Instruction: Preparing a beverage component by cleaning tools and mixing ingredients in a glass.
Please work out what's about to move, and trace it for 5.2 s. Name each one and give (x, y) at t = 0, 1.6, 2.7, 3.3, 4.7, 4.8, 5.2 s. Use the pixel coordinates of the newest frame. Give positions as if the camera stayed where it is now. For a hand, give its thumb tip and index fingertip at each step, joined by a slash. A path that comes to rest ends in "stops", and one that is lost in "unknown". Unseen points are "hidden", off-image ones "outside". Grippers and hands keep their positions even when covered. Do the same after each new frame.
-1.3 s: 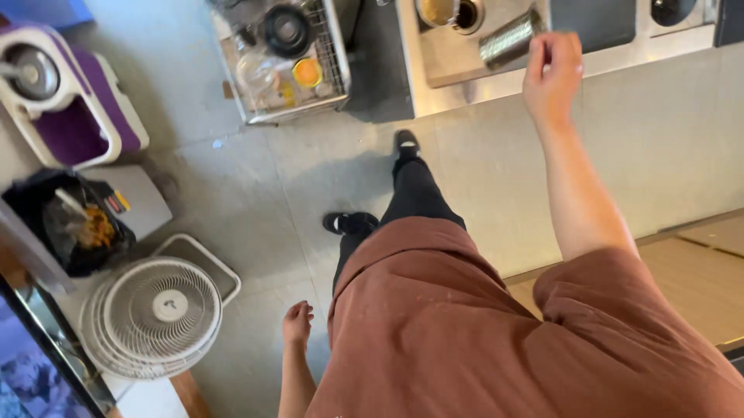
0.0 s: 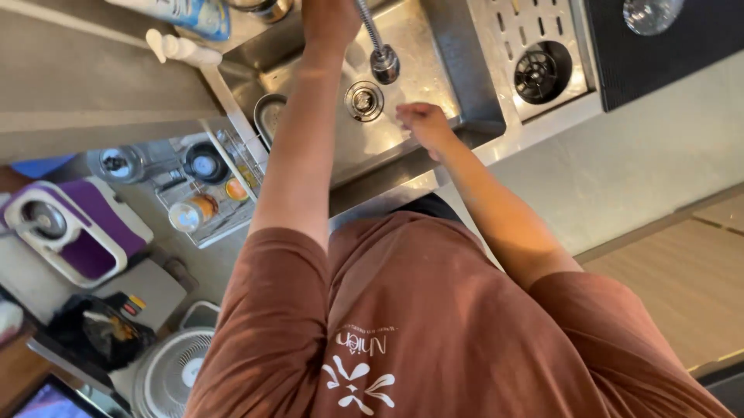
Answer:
right hand: (398, 114)/(395, 111) (719, 144)/(732, 136) outside outside outside outside outside

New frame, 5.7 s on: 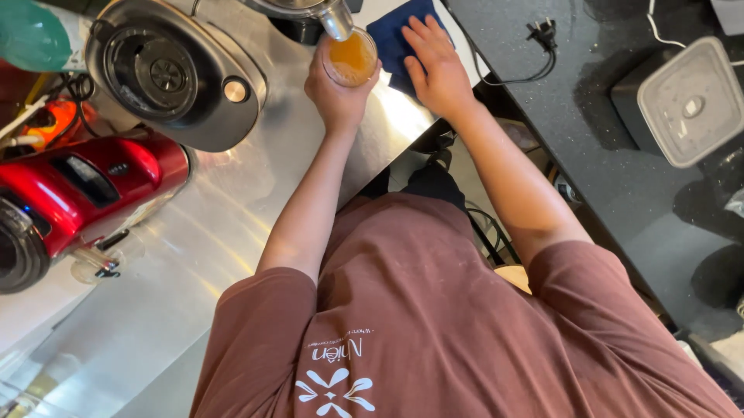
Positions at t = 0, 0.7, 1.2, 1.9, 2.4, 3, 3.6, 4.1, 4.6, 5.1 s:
tall glass of orange juice: (349, 59) (273, 243) (224, 287) (276, 215) (316, 149) stops
dark blue cloth: (401, 44) (291, 182) (376, 84) (373, 93) (414, 71) stops
left hand: (379, 65)/(331, 37) (305, 235)/(255, 232) (260, 267)/(209, 282) (305, 204)/(259, 200) (333, 144)/(296, 126) (400, 179)/(383, 172) outside outside outside outside
right hand: (411, 61)/(409, 31) (309, 200)/(283, 170) (356, 115)/(371, 80) (378, 140)/(354, 108) (497, 119)/(513, 113) outside outside outside outside outside

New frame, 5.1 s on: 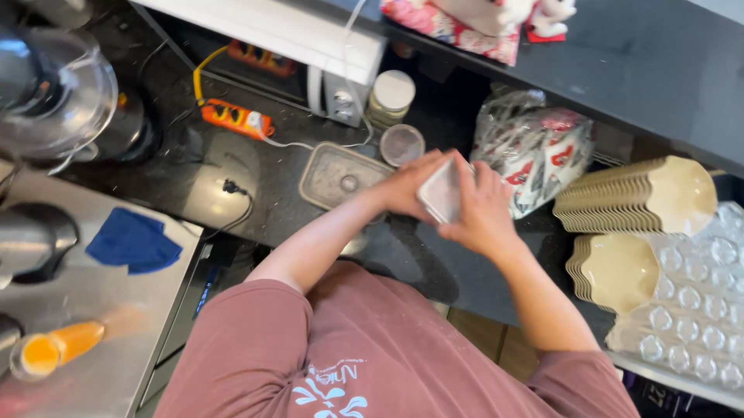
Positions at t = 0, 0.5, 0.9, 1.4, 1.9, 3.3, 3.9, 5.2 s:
clear square plastic container: (439, 195) (295, 248) (158, 351) outside outside outside outside (125, 389)
clear square lid: (446, 190) (236, 245) (120, 293) (66, 353) (66, 353) (66, 353) (66, 353) (180, 292)
small white plastic spoon: hidden (300, 237) (159, 352) outside outside hidden (21, 377) (113, 392)
left hand: (436, 219)/(448, 148) (323, 258)/(253, 229) (200, 360)/(119, 369) outside outside outside outside (157, 408)/(74, 392)
right hand: (446, 225)/(463, 153) (294, 255)/(277, 239) (161, 249)/(164, 254) (117, 329)/(125, 311) (75, 412)/(63, 394) (45, 370)/(54, 372) (62, 376)/(49, 383) (205, 296)/(208, 289)

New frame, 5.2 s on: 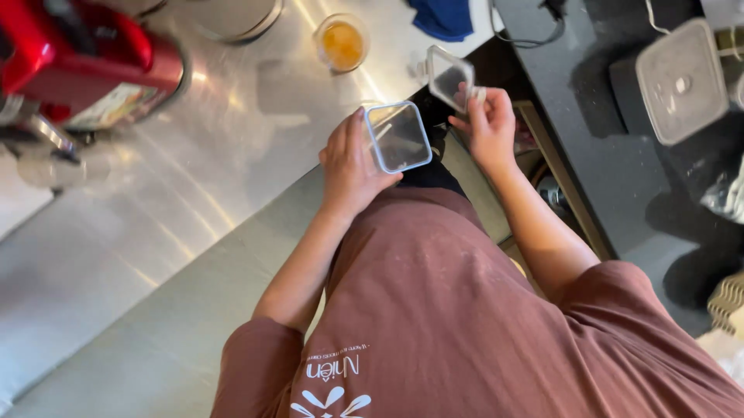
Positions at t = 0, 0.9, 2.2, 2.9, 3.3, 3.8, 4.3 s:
tall glass of orange juice: (342, 43) (342, 43) (321, 50) (174, 221) (40, 363) outside outside
clear square plastic container: (395, 138) outside outside hidden hidden hidden hidden
clear square lid: (450, 79) outside outside hidden hidden hidden hidden
left hand: (398, 174)/(359, 108) (698, 213)/outside (349, 53)/(291, 37) (201, 218)/(151, 211) (62, 337)/(25, 359) outside outside
right hand: (475, 100)/(472, 96) (726, 239)/outside outside (321, 209)/(324, 195) (158, 287)/(160, 271) outside outside

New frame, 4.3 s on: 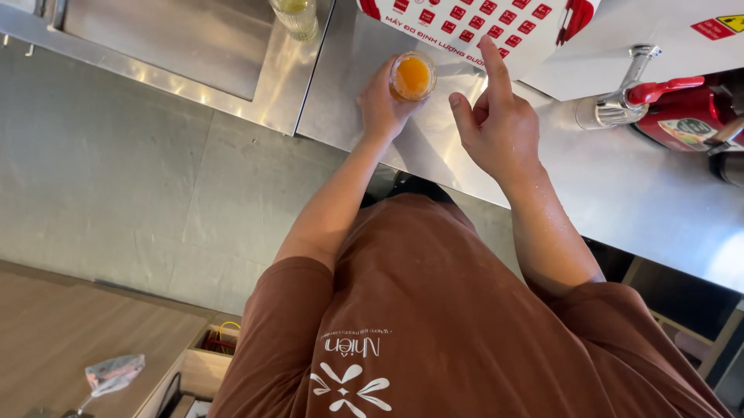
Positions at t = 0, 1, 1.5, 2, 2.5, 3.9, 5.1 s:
tall glass of orange juice: (410, 78) (423, 56) (424, 55) (424, 56) (341, 85) outside hidden
left hand: (427, 96)/(400, 57) (442, 77)/(418, 29) (440, 77)/(416, 29) (436, 75)/(417, 40) (377, 101)/(347, 58) outside outside
right hand: (454, 99)/(492, 40) (488, 82)/(523, 9) (487, 79)/(508, 26) (469, 159)/(469, 155) (401, 163)/(399, 156) unknown

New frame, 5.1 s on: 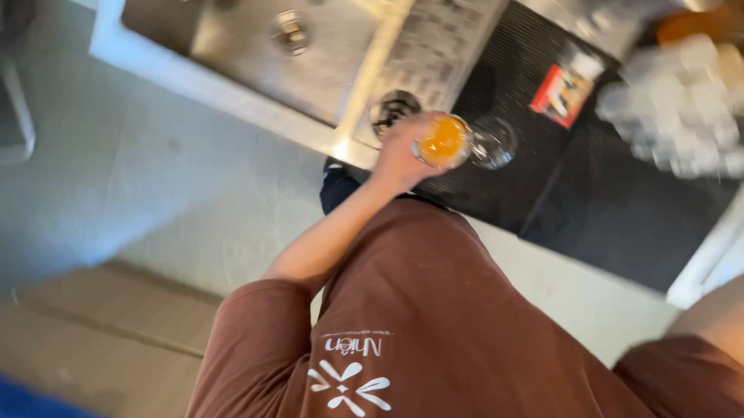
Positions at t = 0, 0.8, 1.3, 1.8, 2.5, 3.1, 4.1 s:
tall glass of orange juice: (441, 142) (463, 92) (415, 60) (413, 51) stops
long metal bar spoon: hidden (602, 203) (539, 76) (492, 41) (460, 42) (459, 45) (471, 50)
left hand: (449, 166)/(445, 125) (457, 122)/(460, 69) (422, 90)/(414, 39) (419, 85)/(416, 32) stops

